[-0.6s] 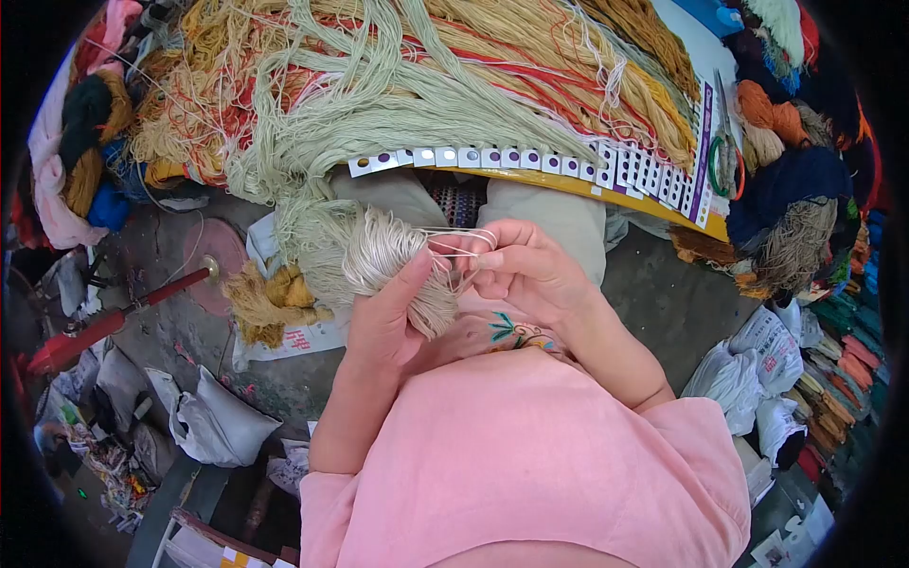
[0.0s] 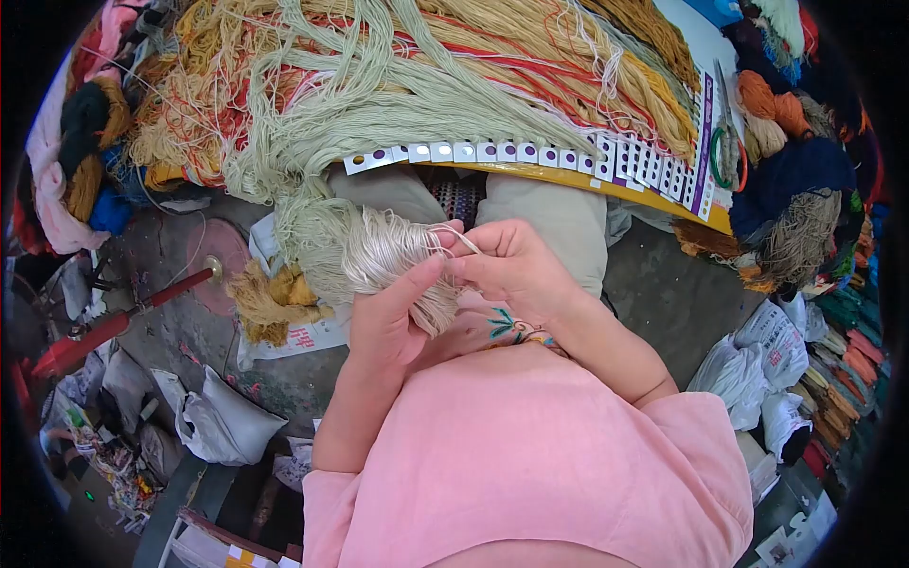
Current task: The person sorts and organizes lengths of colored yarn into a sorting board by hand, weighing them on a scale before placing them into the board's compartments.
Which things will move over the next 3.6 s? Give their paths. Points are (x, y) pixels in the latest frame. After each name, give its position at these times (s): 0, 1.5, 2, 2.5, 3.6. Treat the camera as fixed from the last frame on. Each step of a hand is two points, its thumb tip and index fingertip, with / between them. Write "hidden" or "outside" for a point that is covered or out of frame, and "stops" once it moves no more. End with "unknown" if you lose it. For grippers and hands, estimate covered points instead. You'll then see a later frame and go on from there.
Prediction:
left hand: (427, 255)/(441, 234) (432, 250)/(456, 233) (427, 253)/(441, 238) (409, 244)/(446, 234) (422, 248)/(436, 230)
right hand: (454, 262)/(439, 259) (478, 259)/(460, 249) (485, 265)/(474, 263) (483, 255)/(467, 246) (478, 257)/(471, 254)

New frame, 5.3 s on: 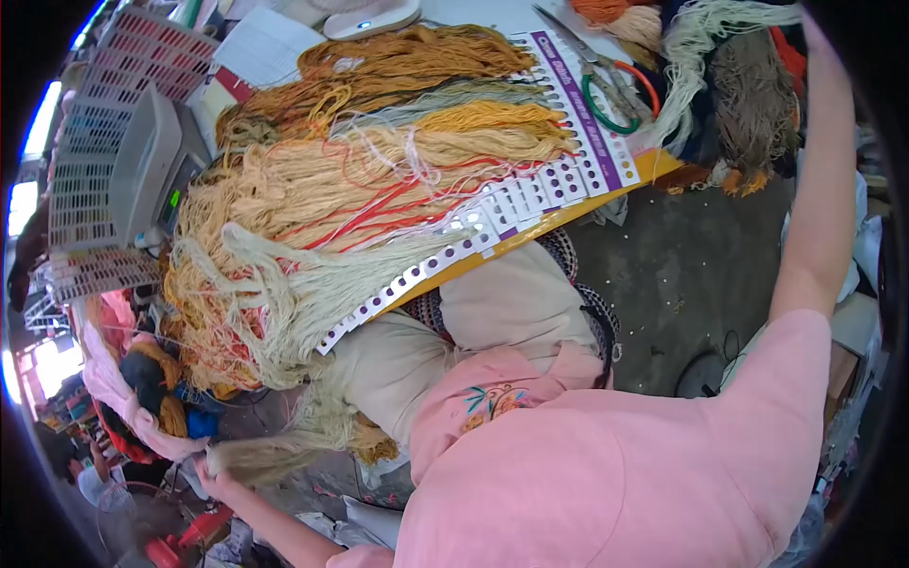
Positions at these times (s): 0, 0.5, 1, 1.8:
large pale green yarn skein: (263, 454) (413, 254) (415, 253) (402, 235)
small bunch of pale green yarn strands: (693, 50) (597, 68) (585, 73) (593, 93)
left hand: (204, 446)/(201, 437) (494, 229)/(499, 233) (492, 227)/(497, 218) (453, 224)/(465, 206)

